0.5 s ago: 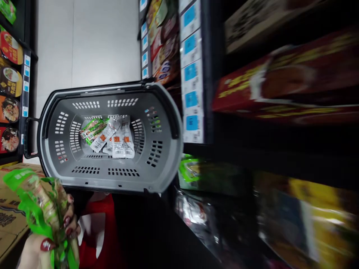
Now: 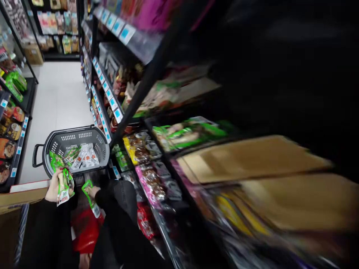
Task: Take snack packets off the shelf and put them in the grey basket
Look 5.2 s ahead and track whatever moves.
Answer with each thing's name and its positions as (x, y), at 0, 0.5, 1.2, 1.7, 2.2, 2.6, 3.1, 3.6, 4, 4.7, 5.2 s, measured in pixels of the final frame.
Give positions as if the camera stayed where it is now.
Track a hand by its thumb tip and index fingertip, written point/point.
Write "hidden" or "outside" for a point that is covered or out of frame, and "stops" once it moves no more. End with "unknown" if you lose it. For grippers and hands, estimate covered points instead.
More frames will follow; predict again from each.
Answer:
bunch of green snack packets: (63, 179) (48, 232) (44, 230) (47, 229) (62, 223) (66, 223) (58, 224) (50, 225) (42, 226) (35, 232) (57, 223)
green chicken-foot snack packet: hidden (114, 264) (135, 237) (76, 162) hidden hidden hidden hidden hidden hidden hidden
green chicken-foot snack packet: hidden hidden hidden hidden hidden hidden (88, 214) (131, 212) (105, 199) (70, 162) hidden
left hand: (65, 173)/(68, 173) (52, 221)/(56, 214) (46, 220)/(53, 203) (52, 218)/(58, 213) unknown

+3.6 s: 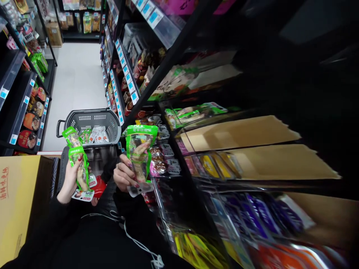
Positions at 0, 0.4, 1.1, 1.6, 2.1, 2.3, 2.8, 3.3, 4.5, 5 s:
bunch of green snack packets: (80, 167) (75, 166) (71, 169) (85, 167) (89, 148) (92, 148) (87, 154) (82, 162) (66, 165) (83, 161)
green chicken-foot snack packet: (140, 158) (120, 155) (90, 134) hidden hidden hidden hidden hidden hidden hidden
green chicken-foot snack packet: hidden hidden hidden hidden (94, 175) (96, 177) (100, 189) (110, 152) (87, 133) hidden
left hand: (82, 158)/(79, 155) (78, 156)/(75, 154) (71, 160)/(70, 158) (87, 158)/(81, 156) (82, 156)/(85, 153) (87, 162)/(85, 155) (90, 162)/(96, 162) (89, 162)/(90, 158) (69, 160)/(69, 158) (88, 157)/(88, 157)
right hand: (132, 164)/(127, 166) (128, 154)/(125, 156) (102, 132)/(102, 136) (86, 171)/(91, 174) (94, 166)/(97, 173) (95, 169)/(95, 174) (95, 179)/(101, 183) (113, 144)/(108, 144) (101, 126)/(101, 129) (87, 168)/(89, 163)

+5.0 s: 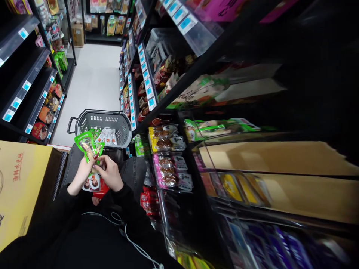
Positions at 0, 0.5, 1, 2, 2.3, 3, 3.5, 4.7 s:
bunch of green snack packets: (91, 158) (96, 159) (90, 164) (76, 156) (79, 157) (101, 156) (114, 161) (117, 160)
green chicken-foot snack packet: hidden hidden (146, 154) (112, 155) (95, 135) hidden hidden hidden
left hand: (97, 155)/(96, 155) (99, 155)/(100, 151) (94, 157)/(90, 152) (77, 152)/(75, 148) (79, 152)/(78, 149) (85, 154)/(85, 151) (105, 177)/(106, 177) (108, 177)/(111, 178)
right hand: (95, 165)/(97, 161) (101, 161)/(105, 168) (135, 156)/(129, 161) (114, 153)/(113, 158) (104, 139)/(105, 139) (116, 155)/(117, 152) (123, 131)/(124, 133) (127, 128)/(128, 131)

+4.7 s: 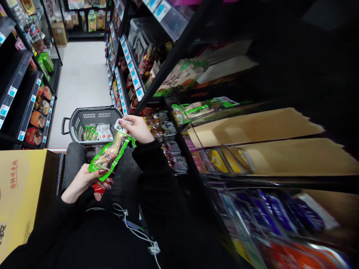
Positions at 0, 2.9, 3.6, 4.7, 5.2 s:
bunch of green snack packets: (197, 109) (218, 99) (222, 83) (143, 126) (96, 157)
left hand: (105, 172)/(109, 172) (220, 97)/(210, 100) (216, 89)/(207, 84) (145, 123)/(145, 121) (112, 157)/(108, 147)
right hand: (117, 121)/(119, 124) (128, 159)/(136, 151) (128, 158)/(136, 151) unknown

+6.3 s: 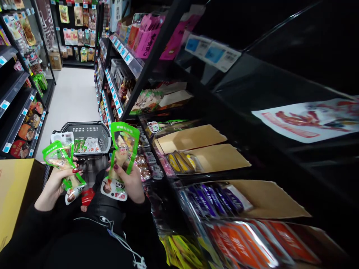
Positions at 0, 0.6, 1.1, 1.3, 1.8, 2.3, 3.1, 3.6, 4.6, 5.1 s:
bunch of green snack packets: (65, 167) (60, 165) (57, 166) (67, 163) (78, 158) (73, 158) (85, 175) (81, 162) (74, 161) (78, 159)
green chicken-foot snack packet: hidden hidden hidden hidden hidden (118, 152) (103, 157) (98, 164) (109, 159) (102, 161)
left hand: (78, 169)/(75, 159) (68, 165)/(68, 157) (65, 165)/(62, 162) (73, 162)/(71, 160) (83, 157)/(83, 157) (74, 155)/(82, 157) (82, 165)/(87, 159) (87, 167)/(96, 166) (71, 150)/(82, 149) (81, 153)/(81, 150)

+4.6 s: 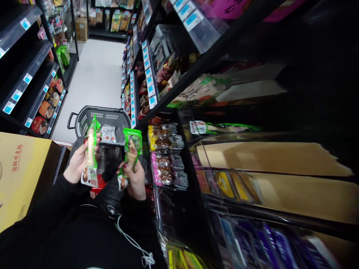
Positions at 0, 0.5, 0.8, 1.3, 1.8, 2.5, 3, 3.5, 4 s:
bunch of green snack packets: (91, 152) (95, 149) (104, 159) (99, 145) hidden hidden hidden hidden hidden
green chicken-foot snack packet: (130, 155) (121, 156) hidden hidden hidden hidden hidden hidden hidden
left hand: (89, 139)/(101, 139) (99, 143)/(99, 139) (104, 154)/(105, 150) (106, 141)/(103, 142) (134, 121)/(131, 117) (212, 173)/(245, 177) (216, 170)/(252, 182) (226, 171)/(248, 182) (230, 170)/(252, 183)
right hand: (122, 162)/(125, 159) (121, 162)/(121, 157) (107, 160)/(108, 159) (123, 165)/(126, 162) (122, 165)/(125, 161) (119, 160)/(123, 157) stops

